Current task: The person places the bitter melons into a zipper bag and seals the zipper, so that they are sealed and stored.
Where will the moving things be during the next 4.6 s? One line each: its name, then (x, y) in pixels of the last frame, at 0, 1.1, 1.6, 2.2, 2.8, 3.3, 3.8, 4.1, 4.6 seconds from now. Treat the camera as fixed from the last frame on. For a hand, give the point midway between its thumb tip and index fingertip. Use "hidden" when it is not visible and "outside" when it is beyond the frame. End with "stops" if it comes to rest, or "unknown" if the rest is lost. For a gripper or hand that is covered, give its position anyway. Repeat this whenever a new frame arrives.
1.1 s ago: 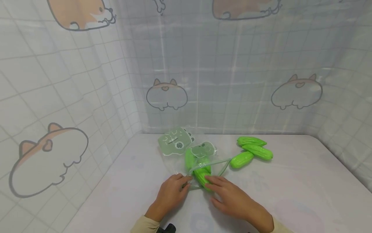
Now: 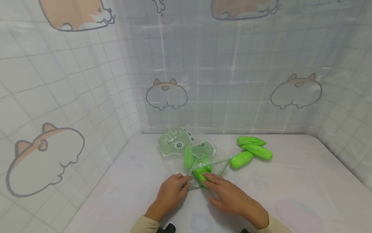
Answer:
green bitter melon: (202, 174) (199, 171) (200, 171) (199, 168) (198, 166) stops
right hand: (201, 192) (201, 195) (204, 198) (200, 196) (197, 191) (196, 190) (198, 188) (205, 185) (221, 175)

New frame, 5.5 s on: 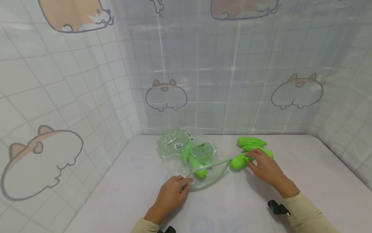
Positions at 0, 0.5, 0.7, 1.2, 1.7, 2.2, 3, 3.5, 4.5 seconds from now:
green bitter melon: (241, 161) (241, 162) (241, 162) (241, 162) (241, 162) (242, 163) (246, 165) (244, 170) (235, 175)
right hand: (243, 161) (244, 161) (243, 161) (241, 160) (240, 161) (241, 164) (246, 168) (244, 171) (233, 175)

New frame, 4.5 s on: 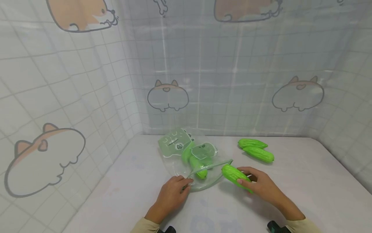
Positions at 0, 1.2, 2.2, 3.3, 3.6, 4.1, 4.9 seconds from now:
green bitter melon: (236, 177) (228, 177) (226, 176) (222, 178) (221, 178) (220, 177) (217, 176)
right hand: (234, 176) (228, 179) (227, 179) (222, 183) (222, 183) (220, 182) (216, 182)

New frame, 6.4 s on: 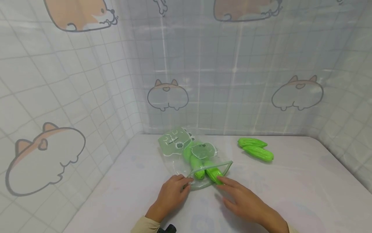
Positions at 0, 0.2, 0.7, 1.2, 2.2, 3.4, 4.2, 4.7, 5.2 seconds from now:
green bitter melon: (214, 173) (213, 172) (212, 170) (211, 168) stops
right hand: (215, 196) (214, 195) (212, 193) (210, 191) (207, 187) (206, 186) (226, 176) (243, 170) (252, 162)

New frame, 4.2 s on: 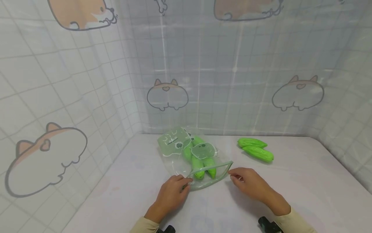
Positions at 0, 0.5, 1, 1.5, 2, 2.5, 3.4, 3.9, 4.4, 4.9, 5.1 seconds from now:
right hand: (226, 177) (243, 170) (252, 162) (261, 156) (269, 155) (274, 153) (268, 153) (266, 154) stops

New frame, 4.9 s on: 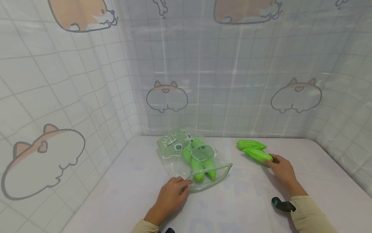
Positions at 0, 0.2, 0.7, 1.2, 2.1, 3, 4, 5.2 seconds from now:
green bitter melon: (257, 155) (257, 155) (257, 157) (258, 157) (254, 158) (243, 169) (226, 183) (214, 186)
right hand: (265, 158) (265, 159) (265, 159) (264, 159) (260, 162) (246, 170) (229, 186) (217, 188)

